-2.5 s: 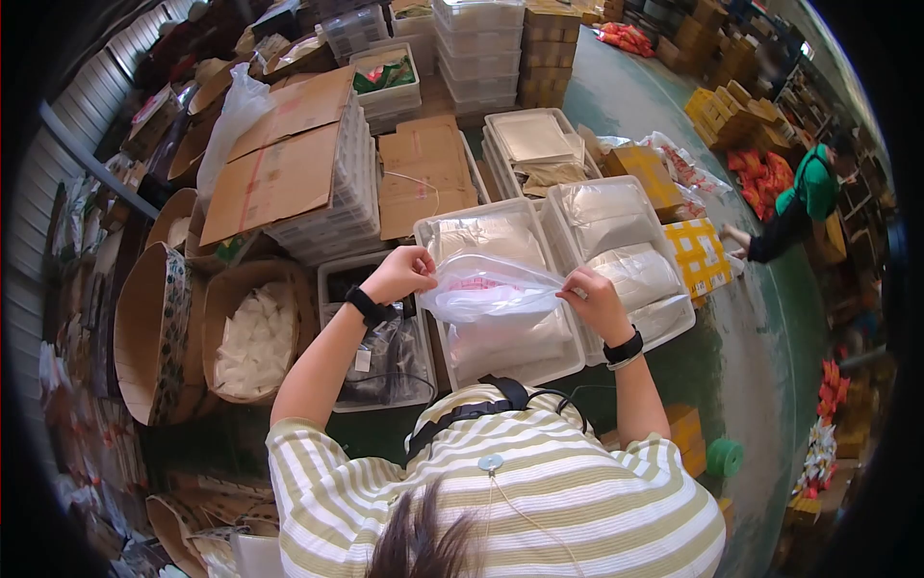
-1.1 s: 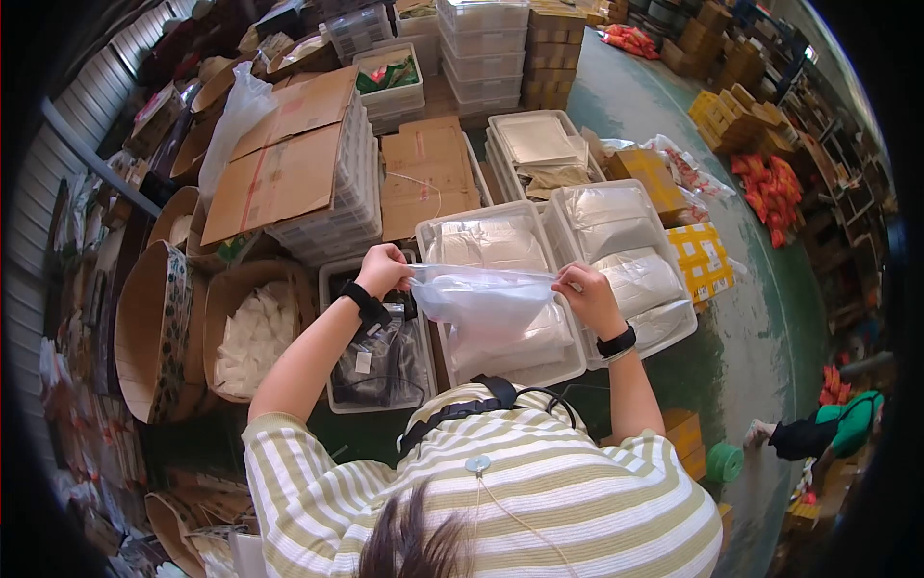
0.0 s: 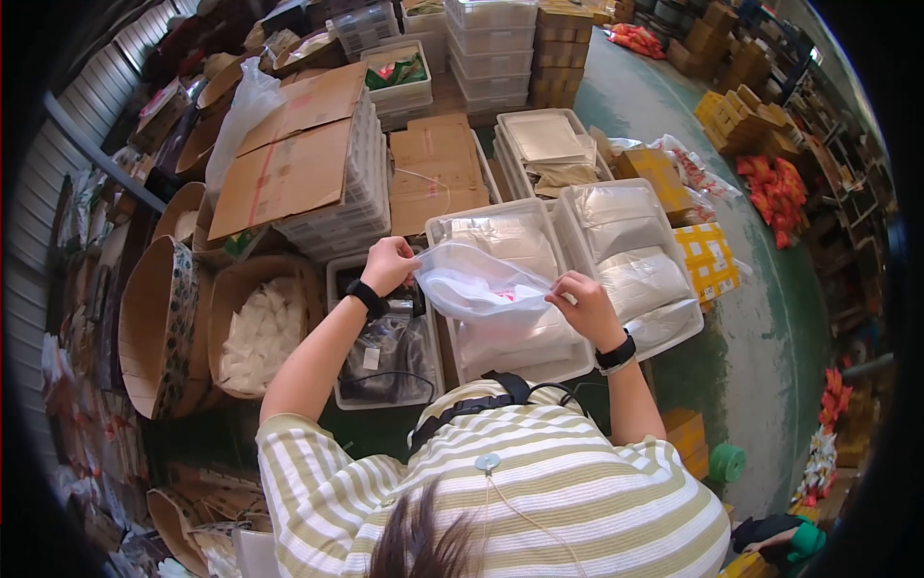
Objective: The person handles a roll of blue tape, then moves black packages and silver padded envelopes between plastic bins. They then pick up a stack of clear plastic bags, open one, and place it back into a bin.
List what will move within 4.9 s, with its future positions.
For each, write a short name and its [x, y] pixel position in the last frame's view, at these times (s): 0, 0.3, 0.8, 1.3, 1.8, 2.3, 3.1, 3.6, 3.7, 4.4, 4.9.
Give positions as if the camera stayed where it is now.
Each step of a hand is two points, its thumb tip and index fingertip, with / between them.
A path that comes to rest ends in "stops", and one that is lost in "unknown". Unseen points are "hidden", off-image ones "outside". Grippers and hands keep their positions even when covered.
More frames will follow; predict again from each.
translucent plastic bag with white contents: [484, 286] [482, 287] [488, 292] [498, 296] [505, 292] [509, 293] [507, 292] [488, 292] [478, 298] [467, 303] [485, 300]
left hand: [417, 264]/[409, 263] [425, 256]/[414, 255] [436, 260]/[427, 266] [421, 277]/[442, 263] [437, 260]/[431, 255] [438, 269]/[434, 263] [428, 285]/[437, 282] [417, 284]/[408, 279] [410, 282]/[397, 282] [393, 284]/[386, 286] [412, 277]/[420, 266]
right hand: [551, 297]/[560, 295] [546, 301]/[555, 299] [552, 302]/[561, 299] [578, 286]/[585, 286] [587, 278]/[593, 275] [595, 270]/[597, 269] [585, 275]/[590, 274] [566, 287]/[571, 287] [556, 294]/[562, 294] [537, 295]/[543, 294] [555, 284]/[560, 282]

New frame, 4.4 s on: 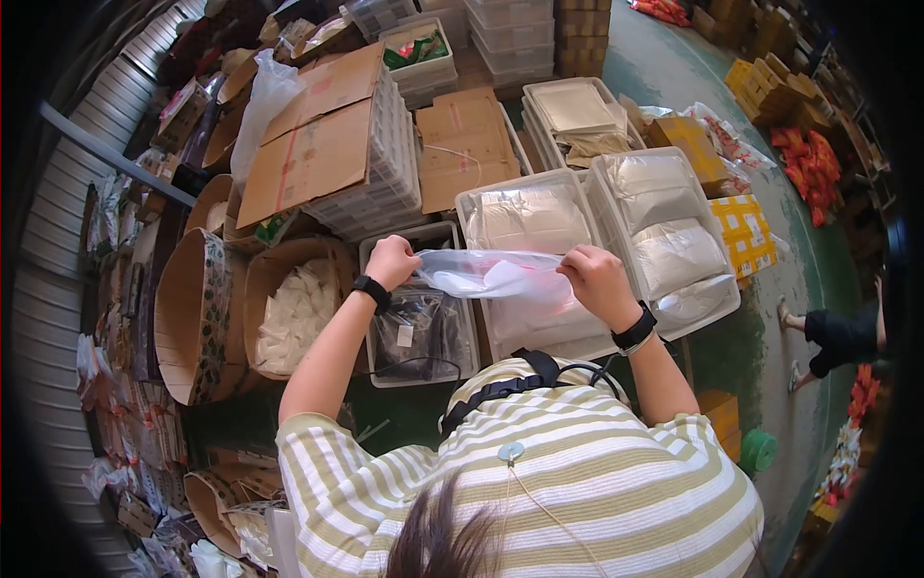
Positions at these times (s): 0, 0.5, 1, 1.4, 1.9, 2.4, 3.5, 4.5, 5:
translucent plastic bag with white contents: [495, 277] [513, 275] [528, 279] [509, 218] [475, 203] [378, 192] [322, 199] stops
left hand: [417, 260]/[411, 263] [435, 253]/[443, 242] [493, 258]/[489, 254] [474, 199]/[477, 212] [458, 217]/[465, 225] [368, 235]/[375, 237] [363, 446]/[368, 444] outside outside
right hand: [564, 269]/[570, 268] [583, 257]/[588, 255] [575, 250]/[580, 245] [575, 241]/[580, 239] [519, 214]/[483, 220] [406, 167]/[409, 145] [442, 285]/[446, 289] outside outside

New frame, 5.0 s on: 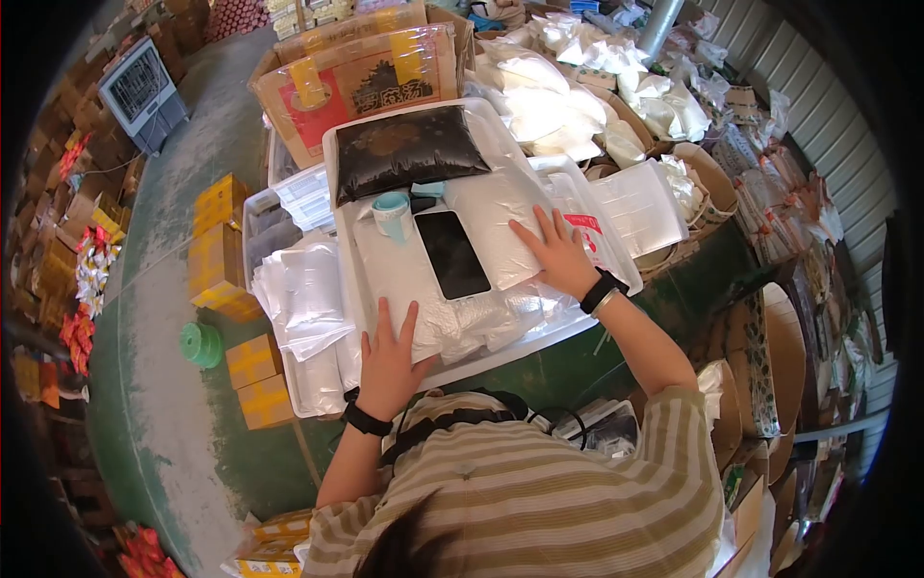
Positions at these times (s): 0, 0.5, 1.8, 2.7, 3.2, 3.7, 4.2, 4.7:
clear zip bag: hidden hidden hidden [563, 205] [563, 205] [563, 205] [548, 218] [611, 151]
silver padded envelope pack: [505, 224] [513, 223] [525, 244] [533, 233] stops
left hand: [429, 360]/[413, 305] [440, 362]/[427, 320] [531, 320]/[525, 316] [541, 330]/[553, 298] [638, 276]/[638, 262] [641, 257]/[640, 248] [632, 259]/[627, 254] [629, 217]/[623, 207]
right hand: [532, 274]/[514, 223] [562, 263]/[579, 242] [604, 296]/[608, 294] [622, 265]/[630, 266] [600, 267]/[599, 279] [642, 252]/[643, 254] [557, 258]/[553, 238] [628, 153]/[622, 155]

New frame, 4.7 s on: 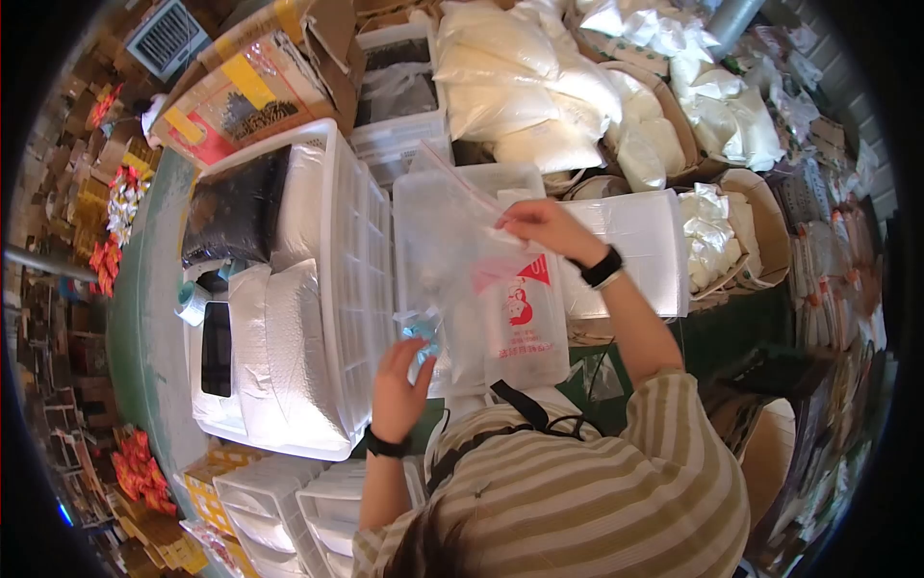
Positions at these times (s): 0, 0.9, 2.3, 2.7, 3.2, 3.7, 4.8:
clear zip bag: [459, 231] [594, 95] [545, 174] [560, 222] [516, 312] [489, 274] hidden
crumpled clear plastic bag: hidden hidden hidden hidden [437, 275] [434, 284] [503, 271]
left hand: [430, 362]/[424, 344] [466, 90]/[481, 77] [438, 154]/[436, 121] [520, 237]/[517, 200] [489, 291]/[492, 286] [445, 318]/[431, 302] [464, 294]/[477, 278]
right hand: [509, 230]/[502, 231] [731, 127]/[703, 112] [701, 163]/[692, 140] [640, 187]/[641, 181] [549, 306]/[553, 280] [548, 361]/[555, 329] [532, 283]/[509, 271]

